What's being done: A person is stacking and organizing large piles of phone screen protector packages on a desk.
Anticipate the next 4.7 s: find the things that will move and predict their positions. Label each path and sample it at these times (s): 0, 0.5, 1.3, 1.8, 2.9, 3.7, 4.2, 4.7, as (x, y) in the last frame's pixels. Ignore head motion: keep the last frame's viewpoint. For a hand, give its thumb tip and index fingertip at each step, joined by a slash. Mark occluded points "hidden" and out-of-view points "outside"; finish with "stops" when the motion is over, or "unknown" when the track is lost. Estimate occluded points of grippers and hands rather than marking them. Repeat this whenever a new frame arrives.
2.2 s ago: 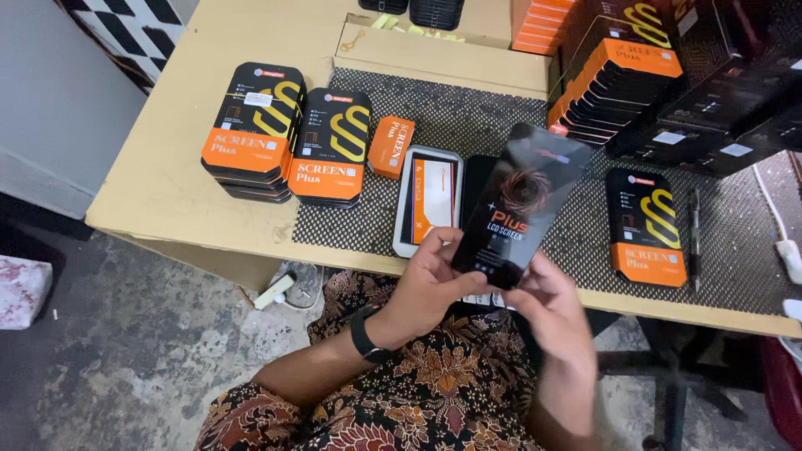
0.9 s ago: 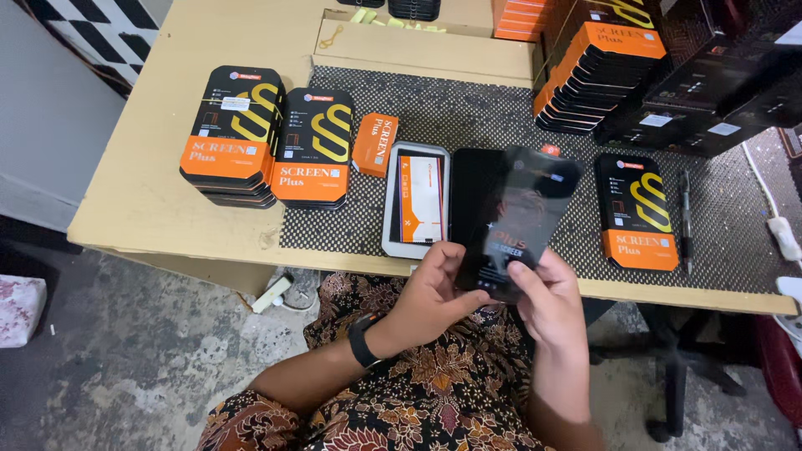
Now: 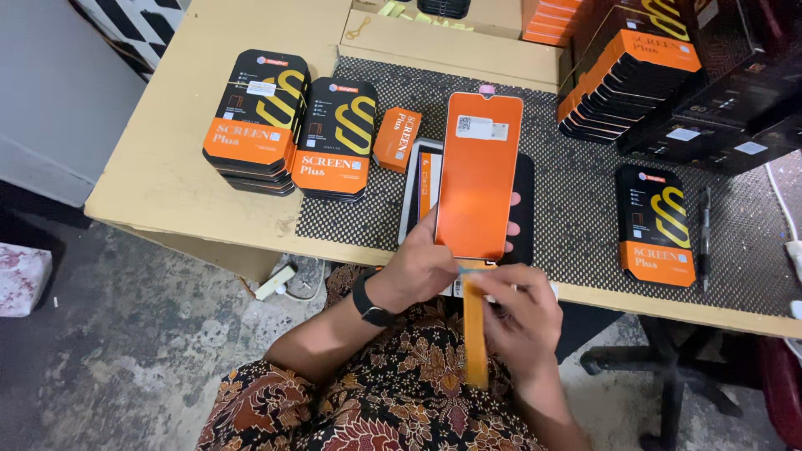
LCD phone screen with printed film: (479, 175) (477, 184) (466, 165) (484, 186) (470, 191) (483, 247) (448, 215) (464, 223)
small white barcode sticker: hidden (548, 296) (548, 296) (548, 296) (548, 296) (548, 296) (545, 297) (477, 255)
left hand: (473, 271)/(500, 207) (460, 274)/(502, 204) (459, 239)/(490, 173) (495, 280)/(504, 214) (461, 287)/(492, 211) (451, 290)/(512, 226) (449, 223)/(479, 202) (462, 218)/(476, 202)
right hand: (479, 295)/(476, 283) (465, 317)/(462, 306) (466, 325)/(477, 305) (526, 290)/(533, 261) (507, 284)/(495, 285) (544, 284)/(536, 247) (573, 337)/(547, 312) (465, 269)/(478, 259)

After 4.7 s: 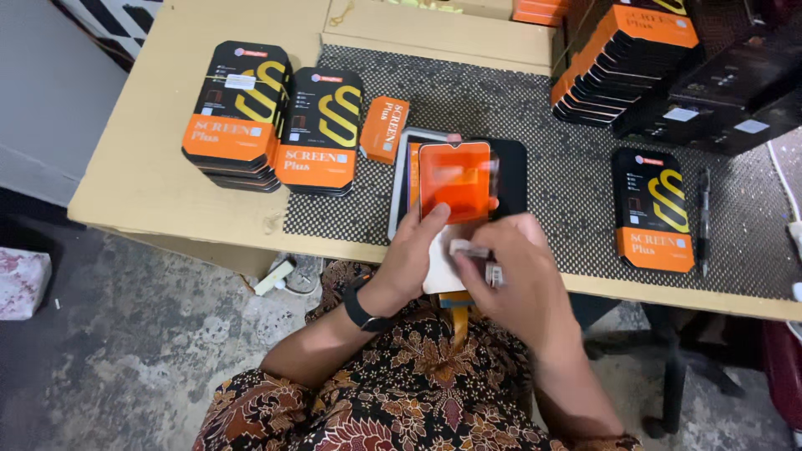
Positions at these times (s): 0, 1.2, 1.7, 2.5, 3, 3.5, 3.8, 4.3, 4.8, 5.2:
LCD phone screen with printed film: (455, 215) (420, 206) (474, 205) (525, 176) (495, 188) (489, 204) stops
orange and white card: (415, 175) (415, 175) (415, 175) (415, 175) (415, 175) (415, 175) (424, 150) (411, 189) (424, 185) (492, 201)
small white barcode sticker: (470, 248) (421, 229) hidden hidden hidden hidden hidden hidden hidden hidden
left hand: (452, 211)/(467, 194) (390, 192)/(445, 181) (468, 269)/(482, 194) (510, 166)/(510, 109) (481, 174)/(488, 118) (480, 196)/(474, 154) (458, 219)/(462, 185) (422, 237)/(428, 230) (446, 234)/(449, 227) (505, 262)/(506, 250)
right hand: (458, 263)/(471, 253) (499, 299)/(514, 237) (545, 344)/(509, 266) (518, 233)/(525, 178) (505, 243)/(516, 203) (502, 251)/(506, 220) (500, 253)/(505, 222) (508, 248)/(508, 222) (509, 248)/(509, 220) (516, 243)/(506, 221)

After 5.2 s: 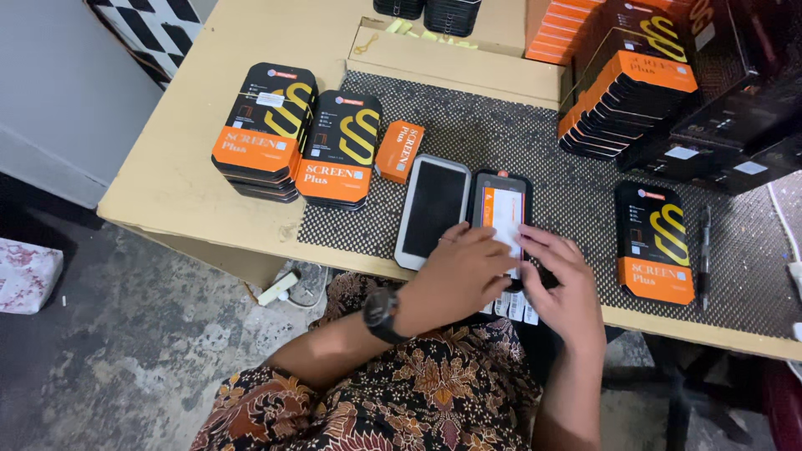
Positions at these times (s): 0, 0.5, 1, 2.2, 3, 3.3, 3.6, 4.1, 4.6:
black and yellow hinged tin: (469, 219) (496, 232) (502, 228) (526, 229) (620, 298) (630, 299) (628, 292) (629, 296) (628, 299)
orange Screen Plus sleeve: (400, 150) (400, 150) (400, 150) (400, 150) (439, 193) (460, 218) (503, 283) (515, 297) (514, 299)
left hand: (512, 286)/(514, 274) (483, 304)/(486, 225) (491, 287)/(490, 240) (485, 296)/(496, 237) (424, 221)/(430, 197) (440, 261)/(460, 209) (477, 332)/(524, 244) (520, 354)/(540, 252) (516, 360)/(537, 254)
right hand: (523, 268)/(515, 246) (538, 260)/(547, 222) (534, 260)/(526, 237) (549, 255)/(588, 213) (619, 309)/(622, 295) (629, 310)/(636, 299) (612, 307)/(623, 302) (607, 311)/(625, 302) (606, 313)/(632, 296)

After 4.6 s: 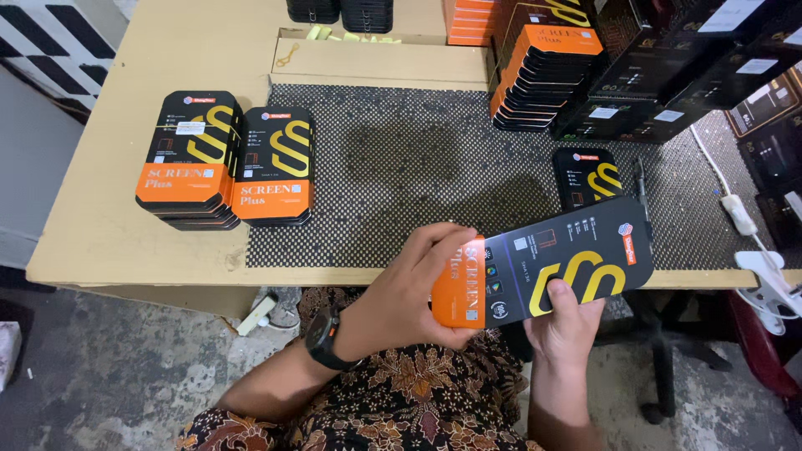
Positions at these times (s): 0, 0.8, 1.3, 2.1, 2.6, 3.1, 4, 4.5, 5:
black and yellow hinged tin: (559, 263) (525, 277) (516, 274) (502, 279) (613, 236) (629, 172) (516, 211) stops
orange Screen Plus sleeve: (460, 283) (438, 285) (439, 289) (428, 277) (556, 280) (621, 224) (545, 247) stops
black and yellow hinged tin: (274, 163) (274, 163) (274, 163) (274, 163) (274, 163) (274, 163) (462, 274) (495, 260) (553, 232)
orange Screen Plus sleeve: (271, 199) (271, 199) (271, 199) (271, 199) (271, 199) (271, 199) (414, 287) (419, 269) (300, 172)
left hand: (477, 341)/(476, 235) (469, 339)/(453, 241) (462, 341)/(462, 252) (438, 279)/(437, 221) (512, 285)/(531, 251) (500, 300)/(514, 257) (430, 325)/(442, 325) (445, 308)/(435, 256) (300, 199)/(303, 173)
right hand: (554, 278)/(574, 257) (541, 295)/(577, 257) (519, 300)/(539, 260) (485, 307)/(490, 312) (599, 275)/(614, 244) (573, 239)/(638, 183) (541, 278)/(519, 226) (550, 273)/(570, 228) (589, 239)/(613, 213)

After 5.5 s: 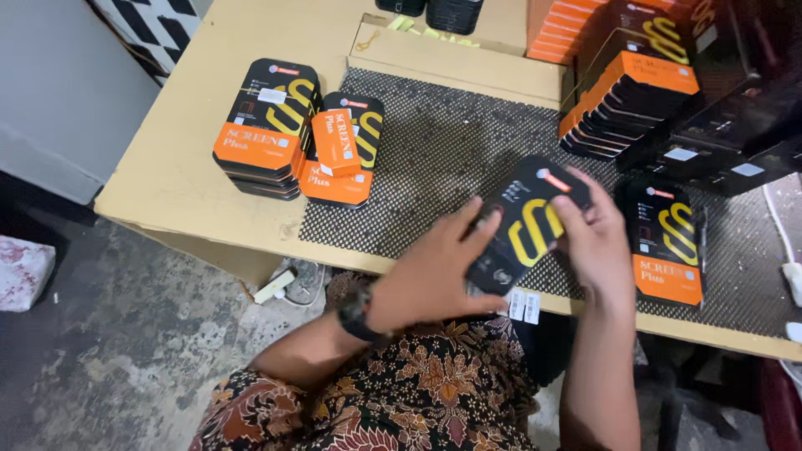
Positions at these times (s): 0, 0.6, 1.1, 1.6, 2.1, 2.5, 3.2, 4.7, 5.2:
black and yellow hinged tin: (528, 225) (504, 209) (472, 209) stops
orange and white card: hidden hidden (499, 214) (502, 212) (465, 204) (452, 204) (441, 196) stops
LCD phone screen with printed film: hidden hidden (501, 263) (501, 263) (501, 263) (508, 214) (548, 195) (495, 175) (498, 223)
left hand: (510, 318)/(499, 222) (508, 266)/(491, 212) (424, 228)/(414, 168) (437, 219)/(437, 193) (462, 266)/(454, 227) (466, 279)/(450, 222) (482, 282)/(473, 260) (448, 249)/(440, 264) (436, 262)/(416, 269)
right hand: (558, 203)/(569, 171) (512, 248)/(528, 224) (520, 229)/(544, 189) (516, 203)/(521, 198) (523, 170)/(525, 151) (527, 167)/(530, 170) (620, 133)/(613, 121) (504, 402)/(509, 386) (578, 300)/(578, 293)

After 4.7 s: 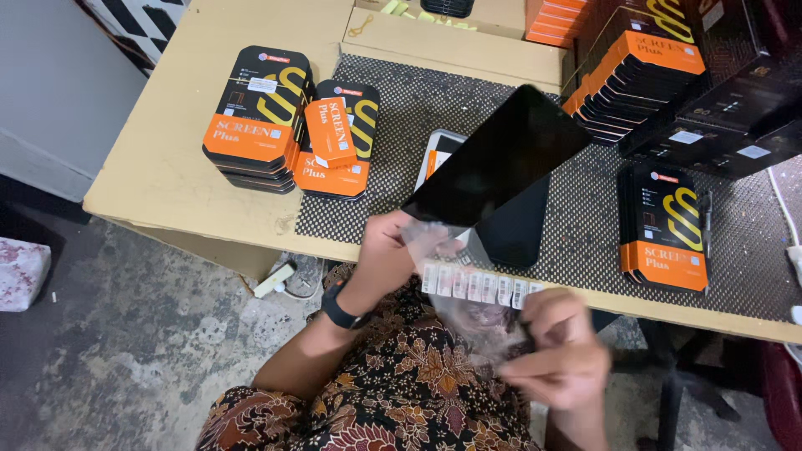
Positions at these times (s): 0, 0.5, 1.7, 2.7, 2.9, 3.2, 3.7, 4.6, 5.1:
LCD phone screen with printed film: (496, 160) (500, 210) (496, 224) (496, 234) (493, 239) (484, 252) (483, 255) (494, 263) (491, 265)
left hand: (449, 237)/(441, 253) (437, 251)/(417, 259) (427, 227)/(443, 226) (427, 238)/(444, 221) (425, 239)/(441, 231) (424, 223)/(430, 240) (423, 221)/(431, 234) (442, 247)/(446, 250) (441, 249)/(422, 264)
right hand: (509, 391)/(514, 375) (583, 287)/(583, 280) (574, 259)/(573, 255) (568, 263)/(577, 257) (565, 269)/(569, 263) (555, 280)/(554, 273) (558, 288)/(561, 281) (574, 249)/(574, 248) (597, 261)/(598, 263)

